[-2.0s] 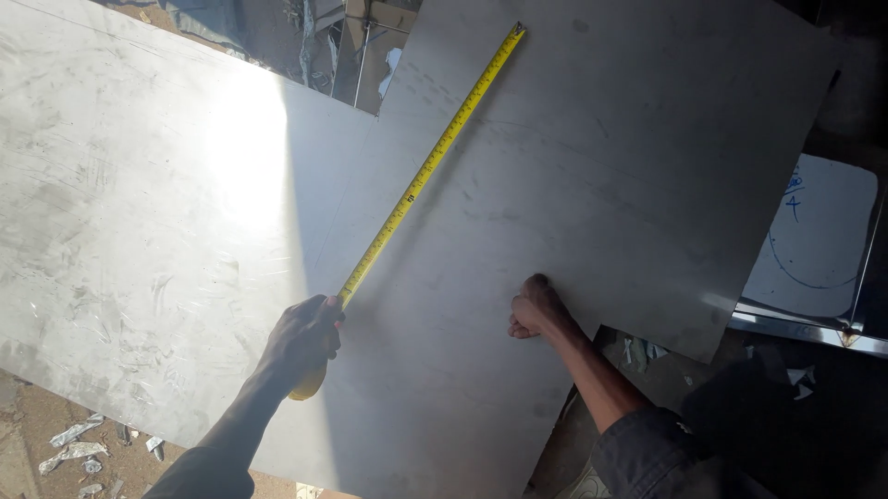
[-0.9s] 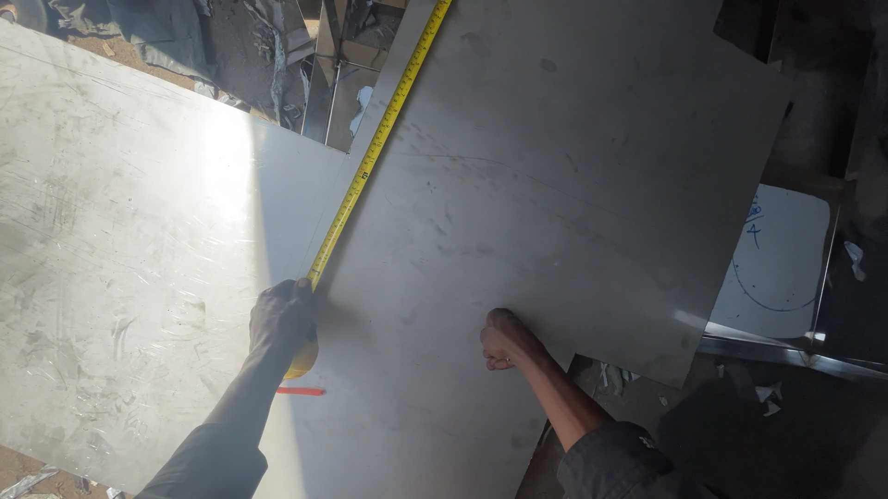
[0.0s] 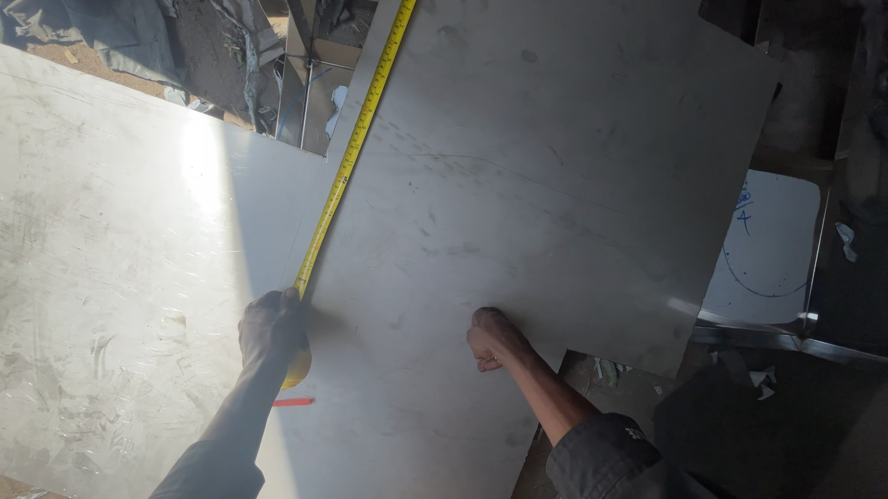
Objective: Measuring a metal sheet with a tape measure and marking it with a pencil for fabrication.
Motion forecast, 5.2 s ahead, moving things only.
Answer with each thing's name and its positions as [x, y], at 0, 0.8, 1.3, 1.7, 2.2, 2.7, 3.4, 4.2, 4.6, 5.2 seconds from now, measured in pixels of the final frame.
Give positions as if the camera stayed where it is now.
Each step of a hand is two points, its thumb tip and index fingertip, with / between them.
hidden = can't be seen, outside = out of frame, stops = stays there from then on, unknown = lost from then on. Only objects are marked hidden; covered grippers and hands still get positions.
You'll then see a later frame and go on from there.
yellow tape measure: [340, 184] [511, 259] [591, 233] [577, 155] [552, 118] [566, 118] [585, 130] [580, 128] [582, 133] [589, 125]
left hand: [283, 294]/[291, 304] [533, 335]/[545, 353] [593, 256]/[590, 260] [536, 295]/[497, 256] [540, 295]/[493, 258] [542, 293]/[492, 257] [547, 290]/[500, 255] [517, 314]/[478, 262] [521, 325]/[492, 257] [525, 316]/[492, 258]
right hand: [475, 355]/[478, 352] [564, 362]/[524, 375] [703, 295]/[708, 314] [699, 211]/[697, 229] [683, 167]/[674, 181] [751, 186]/[748, 193] [775, 198]/[774, 209] [771, 200]/[778, 200] [766, 201]/[768, 207] [736, 206]/[729, 198]

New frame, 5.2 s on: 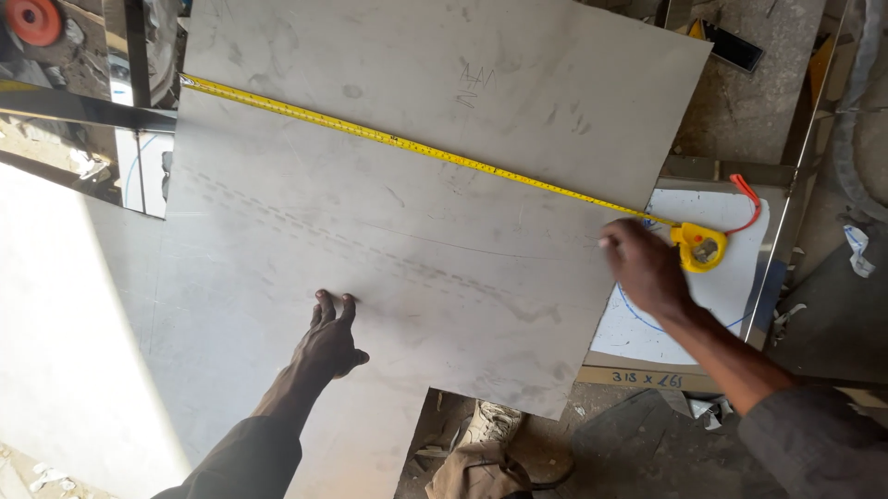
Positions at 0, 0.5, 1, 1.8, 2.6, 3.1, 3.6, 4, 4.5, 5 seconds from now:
yellow tape measure: [451, 158] [451, 158] [461, 164] [425, 142] [412, 138] [405, 122] [388, 101] [395, 109] [397, 78] [385, 69]
short yellow pencil: hidden hidden hidden hidden hidden hidden hidden [554, 250] [596, 208] [451, 167]
left hand: [369, 361]/[349, 299] [355, 351]/[349, 324] [216, 90]/[182, 58] [216, 60]/[204, 89] [189, 57]/[200, 58] [188, 43]/[196, 47] [180, 20]/[192, 25] [180, 22]/[184, 21] [176, 21]/[182, 20] [176, 16]/[185, 14]
right hand: [614, 246]/[608, 235] [497, 280]/[510, 270] [486, 272]/[538, 256] [496, 285]/[533, 262] [473, 272]/[522, 255] [483, 274]/[531, 259] [478, 268]/[510, 252] [552, 244]/[561, 218] [604, 185]/[624, 173] [452, 152]/[459, 137]

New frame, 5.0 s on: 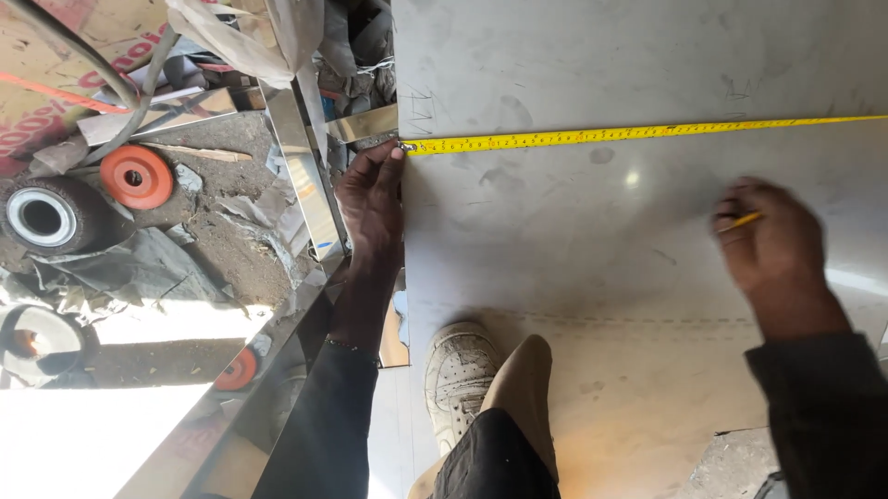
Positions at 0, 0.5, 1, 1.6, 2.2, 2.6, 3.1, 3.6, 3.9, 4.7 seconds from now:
yellow tape measure: [645, 132] [626, 135] [614, 138] [602, 136] [600, 138] [608, 131] [603, 137] [627, 135] [597, 135] [641, 155]
short yellow pencil: [745, 219] [455, 178] [444, 170] [431, 160] [419, 159] [422, 156] [426, 154] [504, 158] [517, 151] [550, 137]
left hand: [399, 154]/[402, 147] [397, 145]/[399, 138] [399, 142]/[402, 135] [397, 143]/[400, 133] [399, 147]/[402, 137] [397, 142]/[400, 136] [400, 144]/[403, 137] [399, 144]/[404, 139] [399, 150]/[401, 145] [385, 151]/[360, 127]
right hand: [736, 201]/[747, 182] [446, 169]/[443, 162] [434, 141]/[435, 153] [426, 159]/[418, 147] [415, 163]/[413, 159] [437, 160]/[429, 163] [424, 157]/[416, 156] [491, 176]/[482, 193] [581, 131]/[582, 107] [537, 156]/[541, 151]

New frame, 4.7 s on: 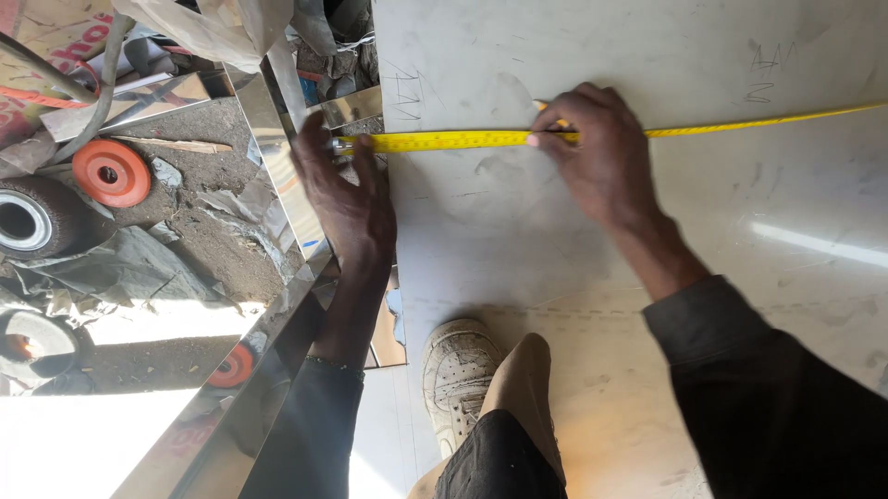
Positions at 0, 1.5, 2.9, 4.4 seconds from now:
yellow tape measure: [652, 133] [621, 122] [605, 132] [638, 134]
short yellow pencil: [549, 114] [512, 99] [852, 78] outside
left hand: [364, 137]/[334, 111] [383, 133]/[402, 135] [385, 146]/[399, 145] [384, 153]/[397, 139]
right hand: [535, 136]/[540, 131] [506, 138]/[506, 130] [816, 117]/[835, 108] [876, 118]/outside

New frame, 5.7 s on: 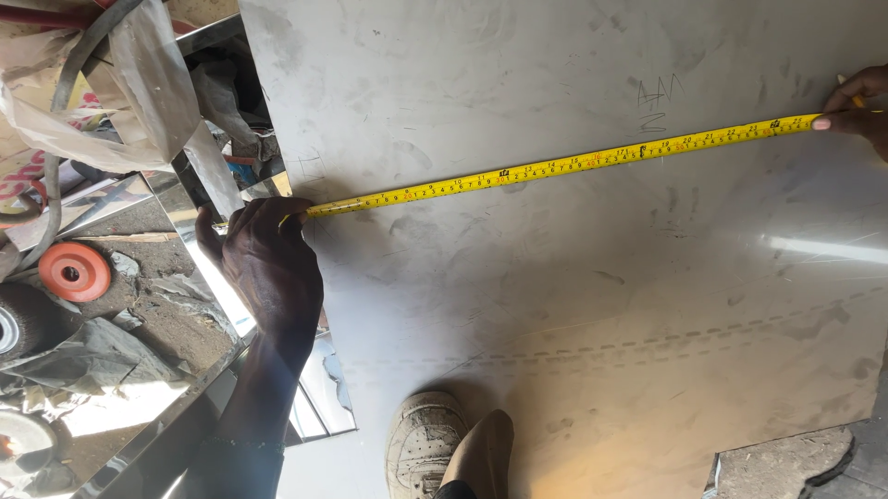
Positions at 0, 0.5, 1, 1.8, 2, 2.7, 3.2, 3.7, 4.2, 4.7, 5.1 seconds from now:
yellow tape measure: [555, 168] [574, 167] [552, 164] [597, 155] [588, 153] [584, 152] [615, 153] stops
short yellow pencil: [855, 97] [852, 102] [842, 99] hidden hidden hidden outside outside outside outside outside
left hand: [297, 217]/[313, 208] [335, 206]/[345, 166] [721, 134]/[746, 128] [724, 145]/[783, 116] [725, 143]/[784, 114] [732, 141]/[787, 115] [724, 145]/[786, 115] stops
right hand: [812, 117]/[831, 120] [807, 130]/[826, 121] [796, 127]/[818, 113] outside outside outside outside outside/[870, 125] outside/[866, 121] outside/[881, 111] [882, 120]/[862, 120]

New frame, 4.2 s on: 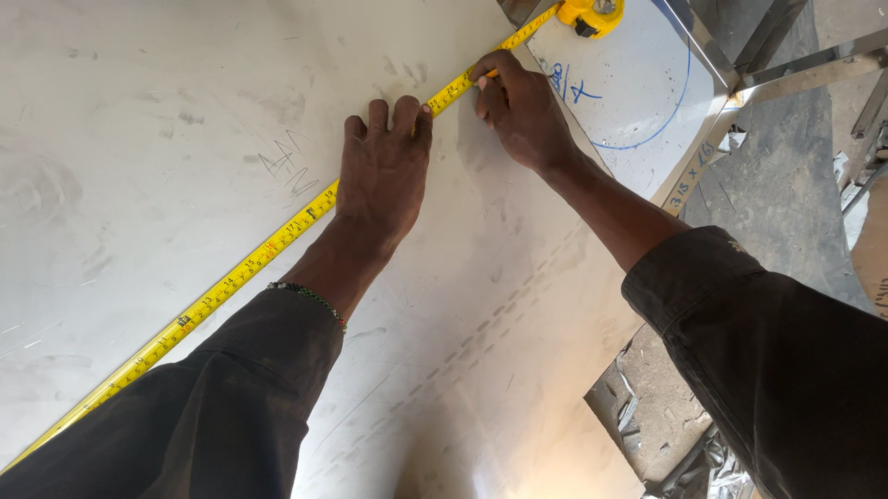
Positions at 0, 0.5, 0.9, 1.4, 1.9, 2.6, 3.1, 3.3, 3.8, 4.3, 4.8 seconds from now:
short yellow pencil: [490, 75] [502, 47] [492, 67] [489, 67] [496, 73] [493, 73] [493, 73] [494, 74] [503, 67] [509, 57] [498, 66]
left hand: [401, 157]/[419, 104] [404, 156]/[421, 104] [403, 158]/[420, 104] [405, 158]/[420, 105] [398, 146]/[422, 103] [397, 143]/[425, 106] [385, 135]/[428, 112] stops
right hand: [484, 75]/[476, 84] [500, 62]/[486, 67] [488, 76]/[476, 82] [488, 76]/[481, 87] [494, 75]/[474, 76] [491, 77]/[473, 76] [491, 78]/[472, 76] [491, 79]/[472, 77] [496, 69]/[486, 76] [506, 66]/[501, 82] [492, 67]/[478, 76]

